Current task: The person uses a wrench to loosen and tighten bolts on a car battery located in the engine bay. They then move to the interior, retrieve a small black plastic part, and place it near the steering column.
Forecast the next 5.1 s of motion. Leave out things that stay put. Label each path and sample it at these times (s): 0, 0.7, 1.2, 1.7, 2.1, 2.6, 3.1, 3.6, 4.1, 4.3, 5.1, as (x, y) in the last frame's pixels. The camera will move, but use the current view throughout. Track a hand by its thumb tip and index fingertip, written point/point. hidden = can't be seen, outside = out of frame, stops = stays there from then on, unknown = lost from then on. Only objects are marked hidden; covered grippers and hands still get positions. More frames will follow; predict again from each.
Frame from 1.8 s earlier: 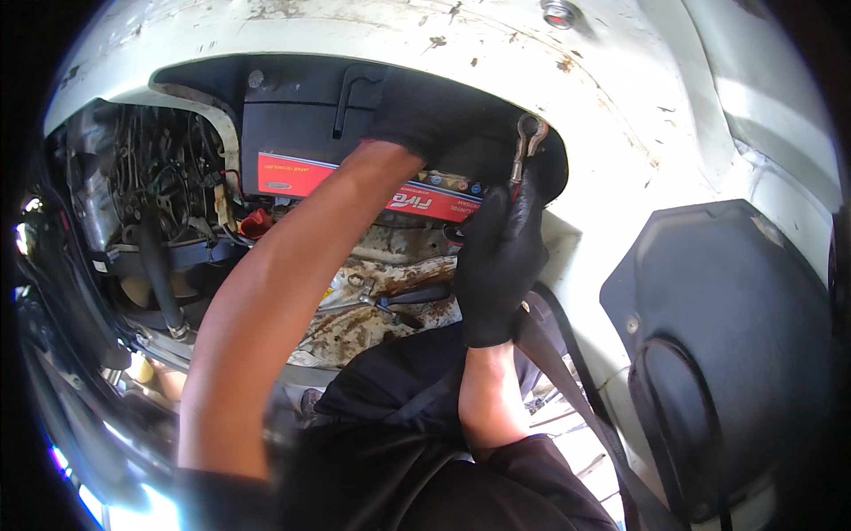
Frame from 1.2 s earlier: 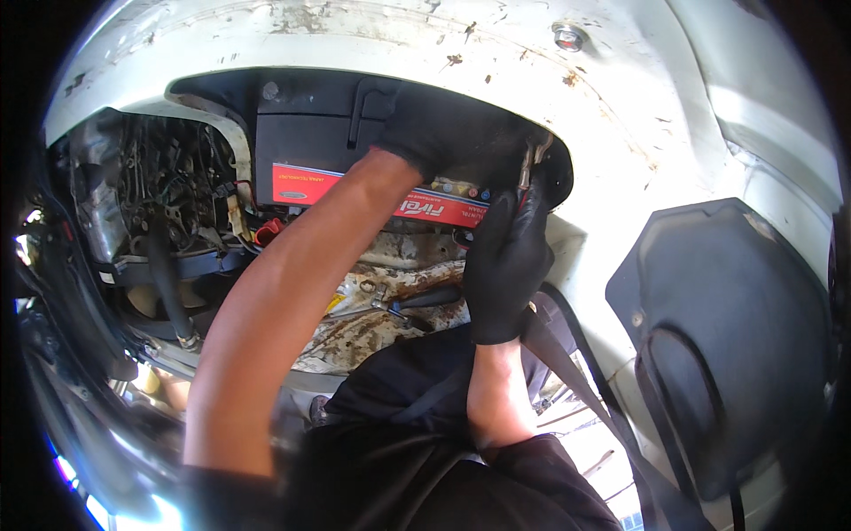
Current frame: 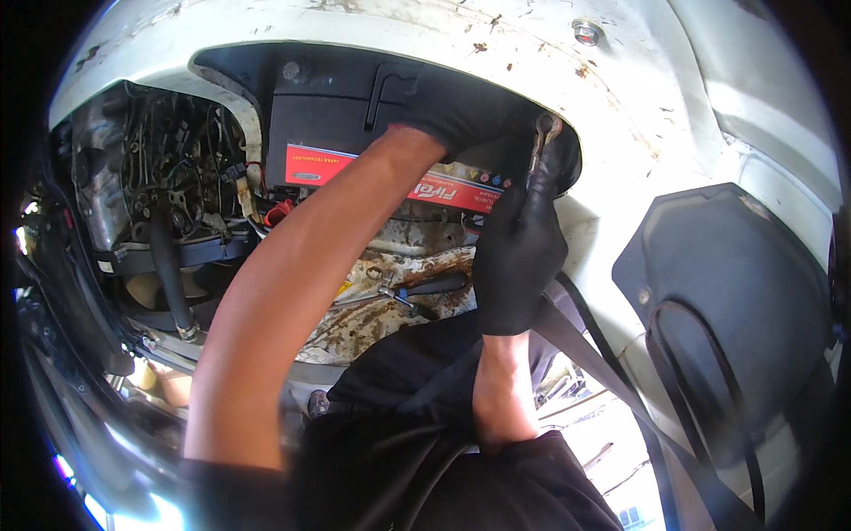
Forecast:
metal battery terminal clamp on red cable: (545, 131) (456, 190) (480, 204) (476, 197) (466, 210) (395, 210) (377, 185) (361, 183) (367, 192) (363, 190) (359, 187)
round file with blue and black handle: (406, 289) (406, 289) (406, 289) (406, 289) (406, 289) (406, 289) (406, 289) (406, 289) (406, 289) (406, 289) (444, 322)
ratchet wrench with black grip: (406, 303) (406, 303) (406, 303) (406, 303) (406, 303) (406, 303) (406, 303) (406, 303) (406, 303) (399, 298) (405, 351)
left hand: (536, 110)/(530, 78) (471, 79)/(470, 62) (482, 76)/(480, 55) (489, 76)/(482, 49) (473, 101)/(476, 71) (423, 231)/(420, 215) (410, 200)/(405, 192) (393, 193)/(388, 183) (397, 204)/(391, 191) (397, 209)/(396, 196) (393, 200)/(392, 189)
right hand: (516, 196)/(546, 156) (465, 247)/(482, 232) (462, 247)/(481, 244) (455, 240)/(475, 228) (451, 253)/(462, 236) (437, 272)/(439, 254) (446, 261)/(442, 250) (452, 267)/(447, 258) (442, 274)/(446, 269) (411, 295)/(416, 287) (469, 319)/(470, 313)

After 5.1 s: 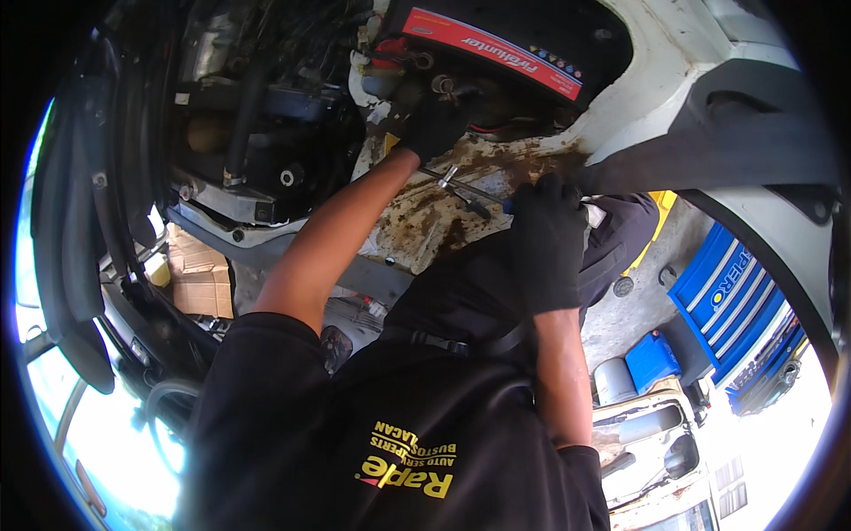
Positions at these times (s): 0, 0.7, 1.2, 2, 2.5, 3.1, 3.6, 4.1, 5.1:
metal battery terminal clamp on red cable: (444, 88) (451, 76) (469, 77) (472, 80) (543, 14) (547, 24) (564, 35) (565, 33) (549, 25)
round file with blue and black handle: (503, 203) (562, 258) (514, 243) (499, 193) (548, 136) (567, 123) (567, 133) (565, 129) (561, 60)
left hand: (473, 102)/(471, 100) (444, 74)/(455, 66) (439, 67)/(457, 77) (450, 75)/(470, 83) (527, 3)/(541, 22) (542, 23)/(547, 20) (550, 30)/(554, 28) (551, 23)/(557, 29) (528, 15)/(546, 24)
right hand: (528, 207)/(529, 201) (560, 278)/(577, 265) (512, 263)/(525, 226) (490, 230)/(509, 181) (540, 155)/(553, 110) (569, 139)/(564, 98) (564, 147)/(572, 106) (561, 144)/(566, 104) (553, 72)/(549, 42)

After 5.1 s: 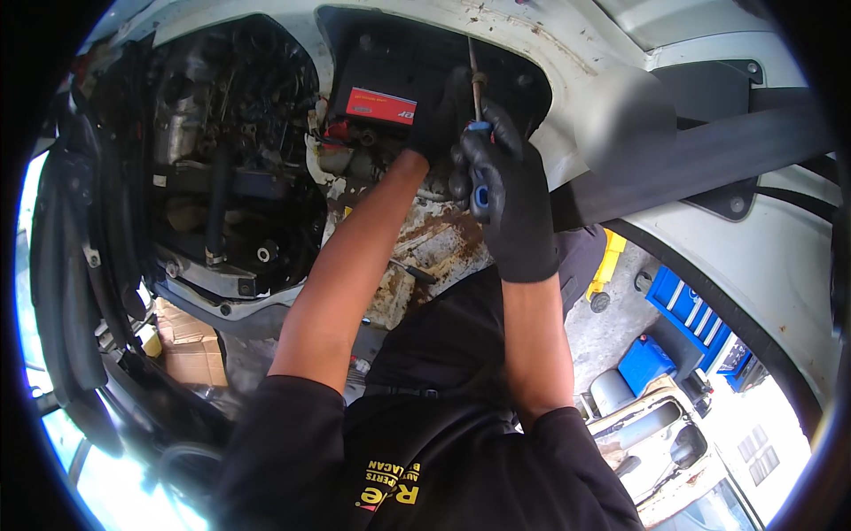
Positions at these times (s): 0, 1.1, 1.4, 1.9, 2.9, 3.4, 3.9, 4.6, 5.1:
round file with blue and black handle: (479, 127) (463, 178) (461, 185) (460, 173) (460, 175) (478, 178) (478, 195) (472, 168) (470, 192)
right hand: (471, 143)/(470, 108) (446, 187)/(453, 157) (445, 190)/(456, 154) (448, 182)/(456, 152) (453, 189)/(459, 154) (464, 187)/(471, 149) (468, 199)/(474, 165) (458, 180)/(463, 153) (458, 193)/(463, 161)

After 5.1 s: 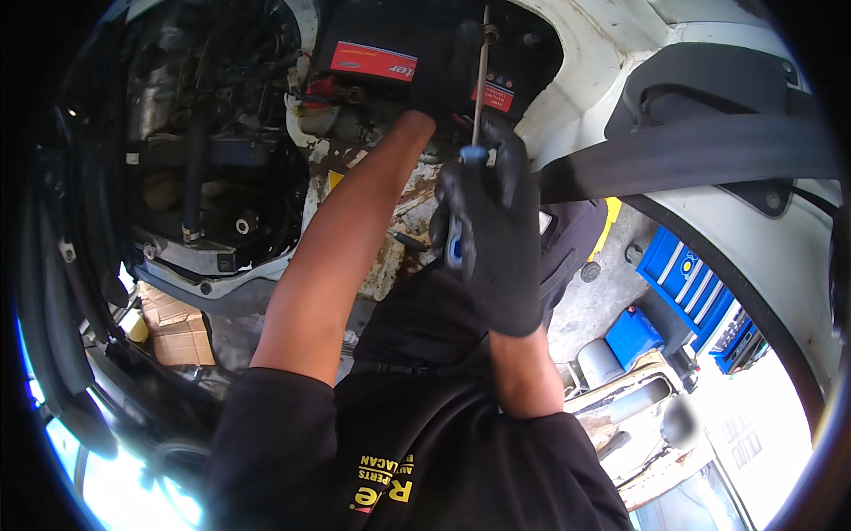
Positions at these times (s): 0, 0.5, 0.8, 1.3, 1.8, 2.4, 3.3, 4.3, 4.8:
round file with blue and black handle: (473, 153) (475, 142) (479, 138) (482, 149) (486, 118) (493, 88) (493, 135) (495, 112) (490, 97)
left hand: (469, 34)/(479, 42) (468, 35)/(477, 42) (467, 36)/(476, 41) (472, 42)/(475, 39) (464, 39)/(471, 38) (478, 34)/(485, 47) (471, 44)/(475, 52) (462, 51)/(462, 44) (476, 49)/(475, 40)
right hand: (461, 153)/(466, 119) (462, 148)/(468, 118) (466, 141)/(468, 112) (468, 153)/(470, 120) (472, 128)/(473, 99) (484, 96)/(482, 69) (478, 142)/(484, 102) (483, 134)/(481, 100) (474, 128)/(487, 85)

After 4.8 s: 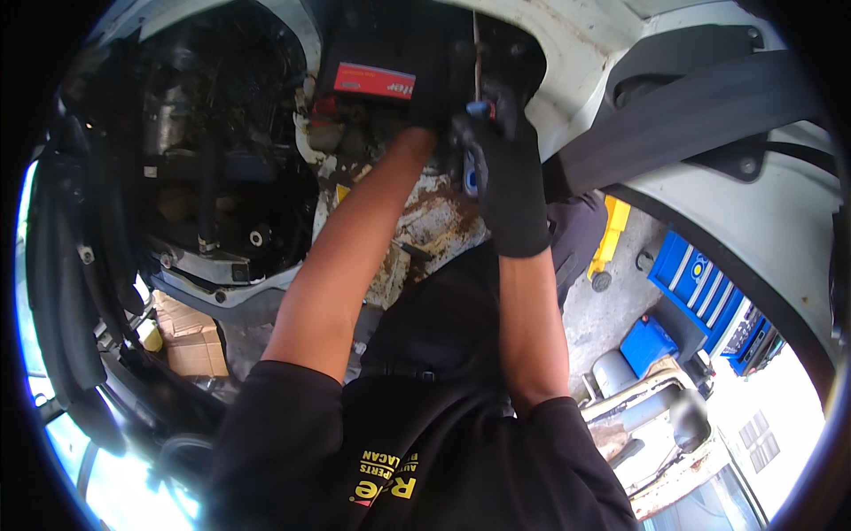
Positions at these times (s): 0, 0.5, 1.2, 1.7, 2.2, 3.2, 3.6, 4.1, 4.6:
metal battery terminal clamp on red cable: (480, 52) (479, 57) (485, 52) (481, 50) (489, 60) (493, 57) stops
round file with blue and black handle: (477, 108) (480, 137) (487, 148) (482, 115) (486, 130) (489, 182) (488, 186) (490, 171) (487, 146)
left hand: (467, 63)/(467, 55) (464, 52)/(476, 58) (466, 55)/(471, 66) (464, 53)/(471, 61) (474, 64)/(479, 70) (473, 63)/(479, 65) (475, 61)/(484, 70) stops
right hand: (463, 138)/(475, 97) (467, 152)/(475, 111) (472, 171)/(477, 125) (468, 139)/(471, 102) (477, 143)/(475, 110) (474, 186)/(484, 141) (471, 194)/(485, 146) (474, 182)/(488, 135) (470, 165)/(484, 123)

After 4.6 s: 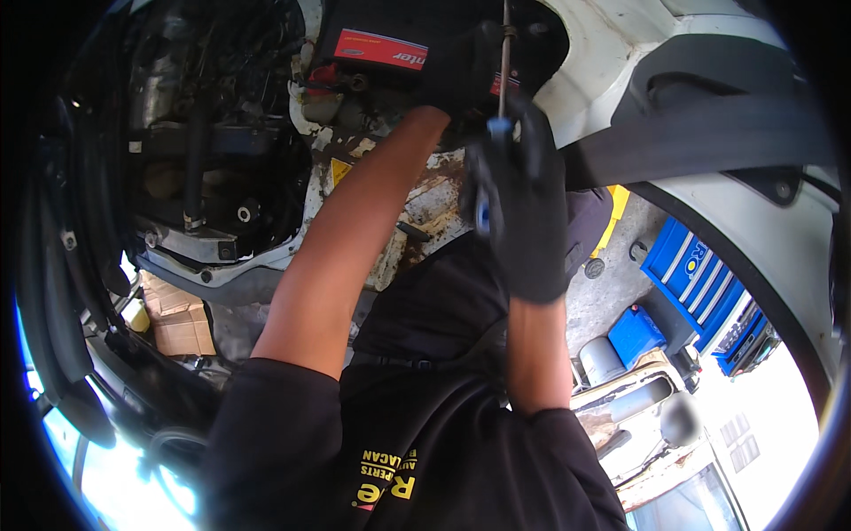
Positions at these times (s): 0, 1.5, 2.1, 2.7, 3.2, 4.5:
metal battery terminal clamp on red cable: (509, 33) (501, 35) (504, 40) (505, 42) (495, 33) (491, 44)
round file with blue and black handle: (500, 125) (502, 100) (502, 146) (514, 116) (507, 97) (498, 122)
left hand: (489, 35)/(497, 40) (486, 38)/(488, 45) (486, 43)/(483, 52) (495, 48)/(489, 47) (486, 39)/(486, 47) (470, 42)/(478, 47)
right hand: (481, 143)/(497, 100) (500, 119)/(504, 79) (500, 160)/(506, 111) (522, 139)/(513, 93) (511, 121)/(507, 80) (501, 144)/(496, 101)

